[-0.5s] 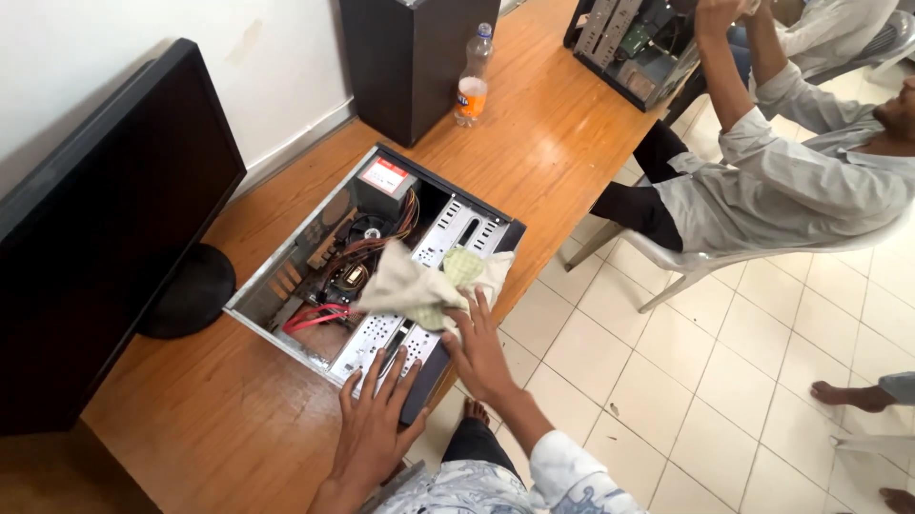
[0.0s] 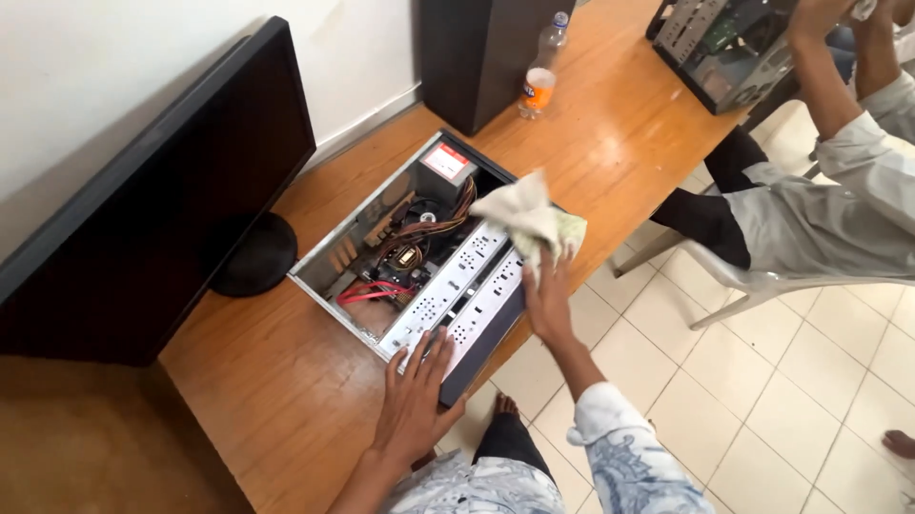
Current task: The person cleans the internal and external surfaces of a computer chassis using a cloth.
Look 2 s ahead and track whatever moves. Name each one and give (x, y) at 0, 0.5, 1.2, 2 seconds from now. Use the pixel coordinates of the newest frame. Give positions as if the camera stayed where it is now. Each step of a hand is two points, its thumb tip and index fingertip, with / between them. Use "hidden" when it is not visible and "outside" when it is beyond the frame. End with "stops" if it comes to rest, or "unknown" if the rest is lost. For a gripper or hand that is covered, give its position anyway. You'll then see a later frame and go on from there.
white and pale green cloth: (532, 218) (516, 244) (523, 228) (519, 244)
left hand: (462, 398)/(451, 339) (464, 397)/(431, 332) (469, 388)/(439, 327) (419, 258)/(426, 241)
right hand: (524, 269)/(542, 243) (507, 300)/(525, 266) (502, 288)/(529, 254) (503, 306)/(527, 269)

